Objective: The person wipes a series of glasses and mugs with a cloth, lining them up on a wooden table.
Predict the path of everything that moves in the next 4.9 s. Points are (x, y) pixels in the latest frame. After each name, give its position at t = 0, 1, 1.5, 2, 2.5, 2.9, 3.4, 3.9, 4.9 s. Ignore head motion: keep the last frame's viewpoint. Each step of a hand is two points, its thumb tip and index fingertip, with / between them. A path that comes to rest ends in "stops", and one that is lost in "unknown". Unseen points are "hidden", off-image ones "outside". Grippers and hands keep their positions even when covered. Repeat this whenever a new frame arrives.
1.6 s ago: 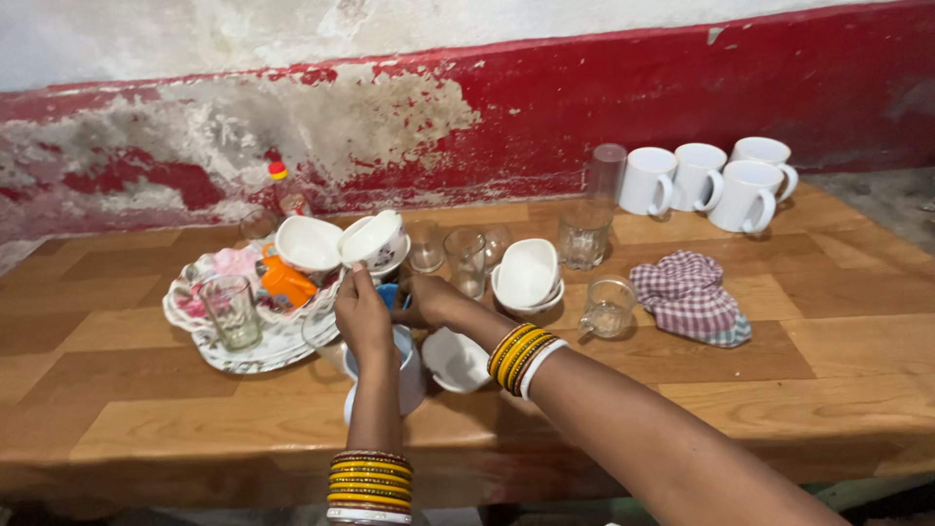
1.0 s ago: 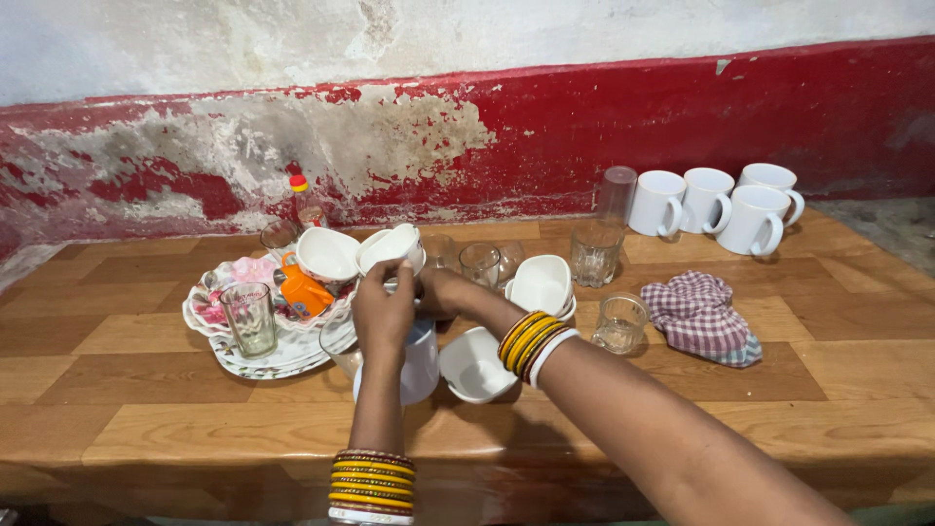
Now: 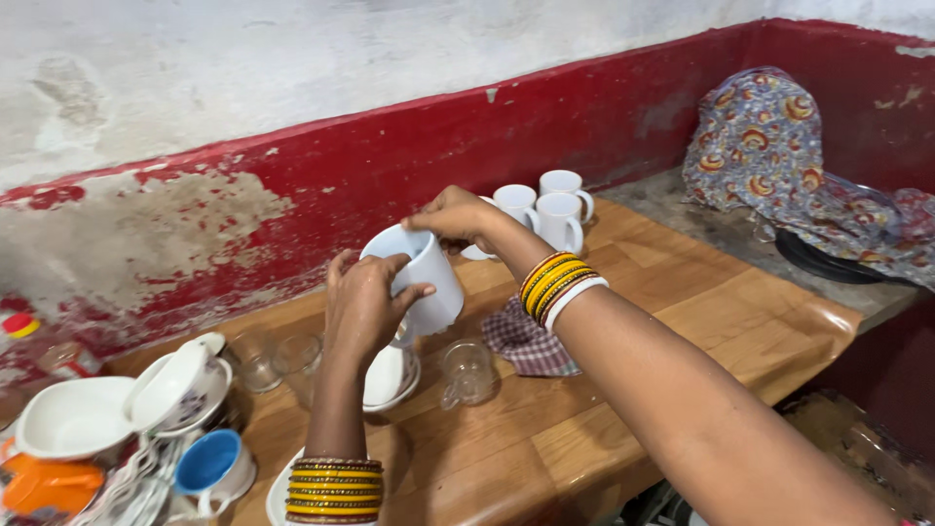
white mug with logo: (416, 281) (476, 253) (514, 254) (504, 249) (497, 238) (516, 227) (510, 245) (535, 276) (522, 273)
checkered cloth: (523, 339) (541, 249) (555, 258) (538, 229) (554, 227) (560, 224) (574, 204) (561, 234) (525, 322)
left hand: (436, 290)/(412, 261) (455, 230)/(435, 237) (493, 201)/(492, 232) (468, 240)/(489, 241) (464, 249)/(476, 240) (496, 231)/(508, 226) (515, 241)/(509, 255) (538, 286)/(522, 258) (518, 257)/(516, 245)
right hand: (407, 223)/(420, 239) (524, 225)/(524, 202) (515, 212)/(508, 202) (559, 212)/(561, 201) (569, 201)/(578, 177) (548, 188)/(536, 189) (556, 183)/(565, 155) (524, 237)/(529, 216) (508, 273)/(501, 266)

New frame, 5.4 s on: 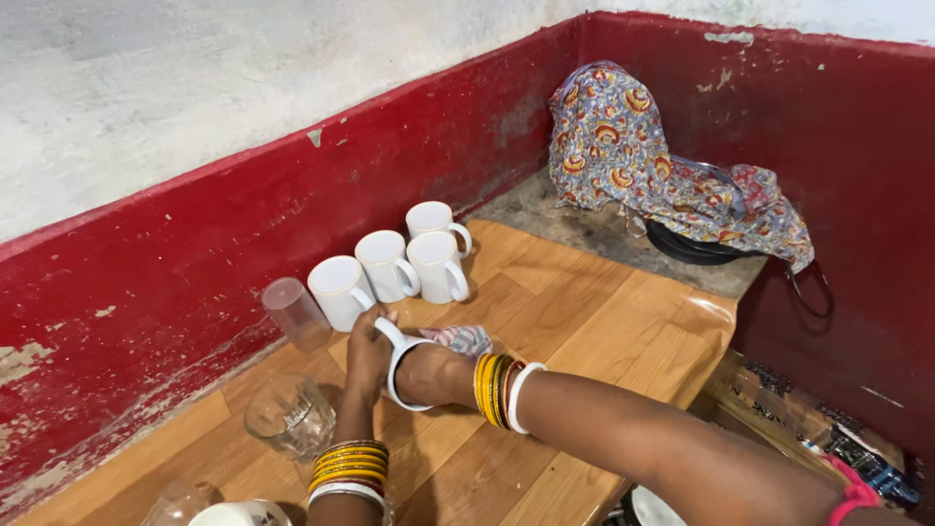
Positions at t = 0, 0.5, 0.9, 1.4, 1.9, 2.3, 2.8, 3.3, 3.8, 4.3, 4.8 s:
white mug with logo: (403, 365) (399, 357) (405, 361) (385, 345) (400, 365) (423, 329) (396, 324) (368, 333) (370, 342) (347, 339) (374, 325)
checkered cloth: (459, 342) (467, 390) (421, 364) (430, 363) (412, 351) (483, 351) (446, 322) (426, 338) (413, 334) (402, 371) (431, 337)
left hand: (393, 316)/(392, 315) (380, 317)/(379, 329) (376, 328)/(374, 329) (347, 359)/(325, 353) (358, 328)/(378, 329) (352, 326)/(358, 335) (355, 316)/(353, 325) (321, 336)/(360, 310) (346, 323)/(369, 307) (302, 330)/(338, 305) (328, 317)/(356, 316)
right hand: (399, 386)/(398, 370) (420, 350)/(409, 338) (407, 336)/(393, 320) (427, 322)/(433, 320) (398, 320)/(406, 307) (441, 352)/(452, 308) (425, 293)/(420, 284) (401, 318)/(396, 286) (404, 283)/(405, 256) (380, 338)/(351, 319) (404, 272)/(409, 244)

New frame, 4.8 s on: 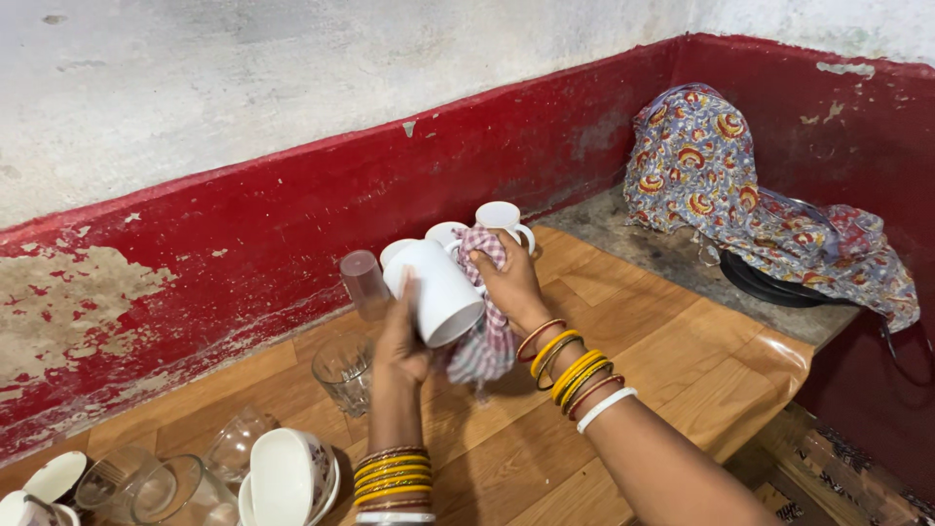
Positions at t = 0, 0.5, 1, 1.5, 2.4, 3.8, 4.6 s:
white mug with logo: (435, 294) (448, 291) (427, 293) (428, 312) (436, 346) (439, 304) (383, 285)
checkered cloth: (484, 314) (508, 227) (471, 340) (475, 264) (460, 285) (483, 340) (424, 278)
left hand: (400, 277)/(420, 284) (473, 333)/(418, 257) (425, 330)/(443, 254) (418, 368)/(442, 269) (433, 409)/(452, 298) (438, 346)/(434, 258) (411, 287)/(375, 278)
right hand: (470, 250)/(478, 228) (527, 189)/(563, 192) (420, 299)/(421, 308) (430, 341)/(410, 328) (449, 365)/(427, 359) (441, 243)/(440, 253) (419, 314)/(406, 269)

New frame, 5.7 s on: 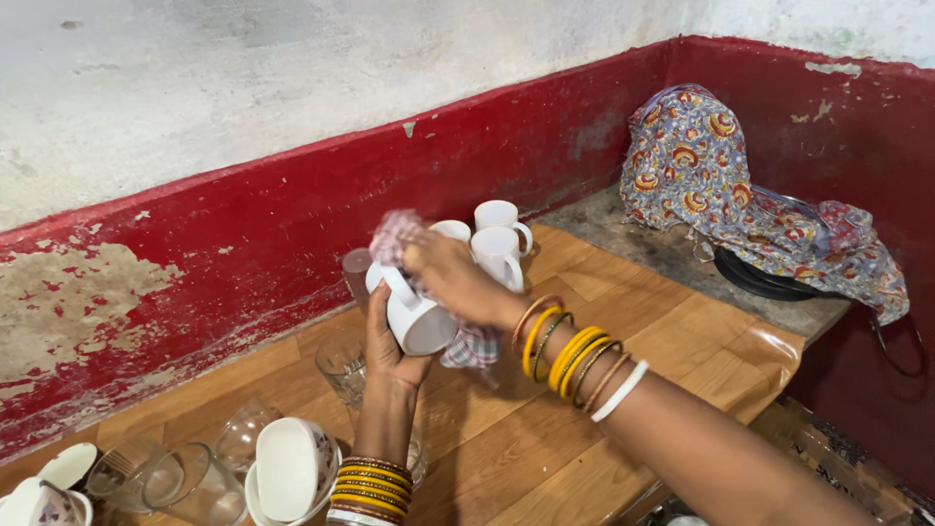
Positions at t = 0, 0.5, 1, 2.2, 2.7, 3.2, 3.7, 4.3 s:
white mug with logo: (413, 310) (426, 290) (429, 296) (407, 317) (373, 292) (385, 301) (402, 279) (380, 295)
checkered cloth: (431, 285) (451, 368) (428, 229) (394, 278) (447, 352) (400, 253) (433, 374) (486, 428)
left hand: (384, 285)/(403, 275) (391, 265)/(369, 248) (386, 275)/(395, 261) (365, 286)/(382, 273) (359, 296)/(316, 295) (375, 274)/(374, 261) (354, 286)/(362, 276) (346, 291)/(348, 290)
right hand: (408, 254)/(404, 236) (456, 263)/(438, 271) (430, 256)/(434, 224) (404, 312)/(382, 287) (448, 289)/(438, 289) (407, 293)/(404, 256) (441, 283)/(419, 289) (437, 350)/(443, 331)

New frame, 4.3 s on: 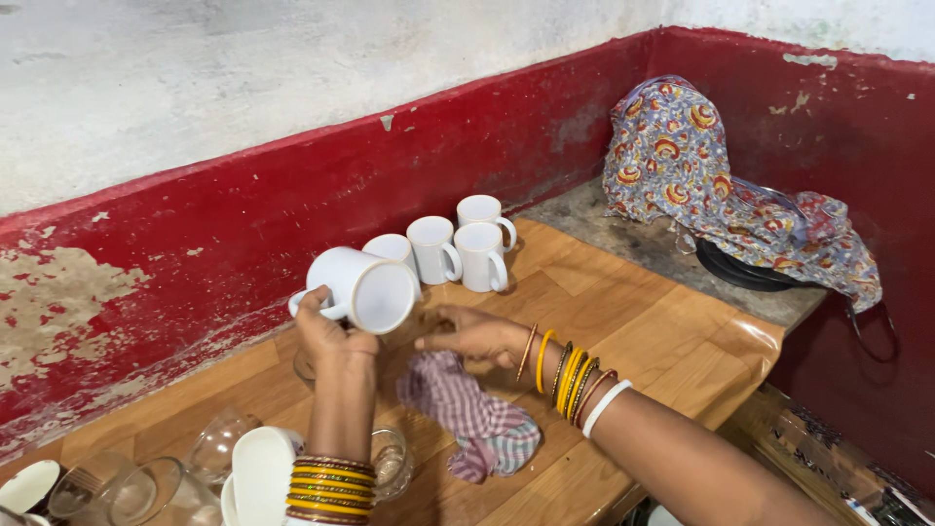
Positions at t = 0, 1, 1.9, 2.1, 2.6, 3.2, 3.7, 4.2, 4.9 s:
white mug with logo: (359, 289) (447, 284) (434, 276) stops
tall clear glass: (161, 494) (161, 494) (161, 494) (161, 494) (161, 494) (161, 494) (161, 494) (161, 494) outside
left hand: (323, 287)/(326, 285) (413, 297)/(428, 311) (392, 280)/(401, 287) (388, 265)/(402, 272) (397, 270)/(405, 272) (350, 273)/(346, 279) (252, 343)/(254, 340) (127, 447)/(143, 437) (97, 469)/(116, 456)
right hand: (420, 346)/(426, 325) (443, 294)/(447, 240) (434, 293)/(444, 243) (435, 289)/(444, 250) (431, 282)/(441, 245) (397, 282)/(402, 248) (307, 359)/(299, 329) (194, 500)/(190, 464) (155, 519)/(177, 484)

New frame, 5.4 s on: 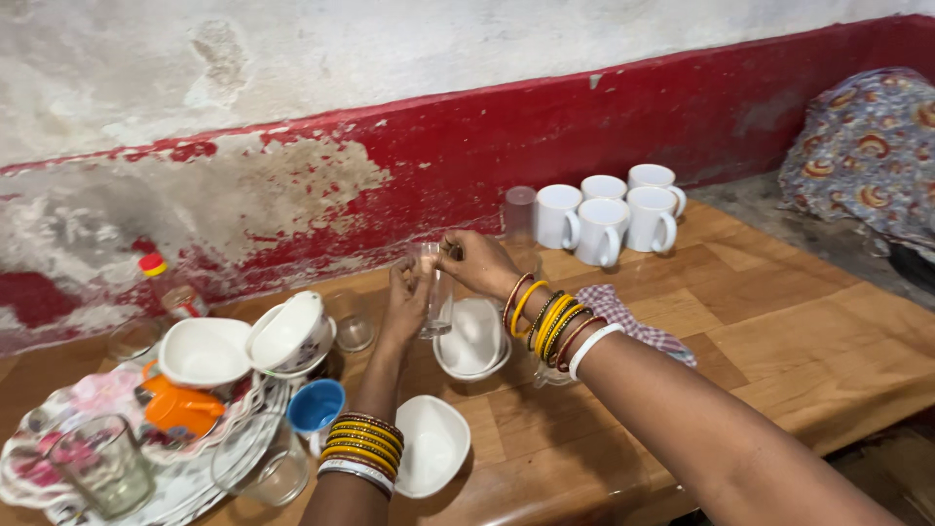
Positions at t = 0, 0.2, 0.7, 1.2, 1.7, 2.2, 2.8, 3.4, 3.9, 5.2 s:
checkered cloth: (631, 323) (625, 331) (608, 352) (616, 286) (588, 265) (616, 226) (598, 212) (630, 201) (588, 210) (568, 233)
tall clear glass: (430, 289) (458, 267) (529, 243) (538, 237) (562, 244) (556, 234) (549, 223) (543, 218) (548, 219) (547, 227)
left hand: (420, 261)/(416, 261) (483, 263)/(441, 246) (524, 218)/(527, 224) (538, 204)/(507, 228) (540, 215)/(556, 228) (558, 212)/(585, 202) (526, 217)/(553, 196) (547, 200)/(520, 204) (564, 231)/(542, 199) (532, 202)/(525, 207)
right hand: (427, 258)/(445, 260) (451, 236)/(470, 240) (563, 295)/(578, 289) (606, 231)/(605, 225) (583, 215)/(572, 212) (577, 211)/(571, 184) (603, 208)/(603, 186) (628, 194)/(624, 169) (573, 226)/(579, 187) (579, 279)/(567, 240)

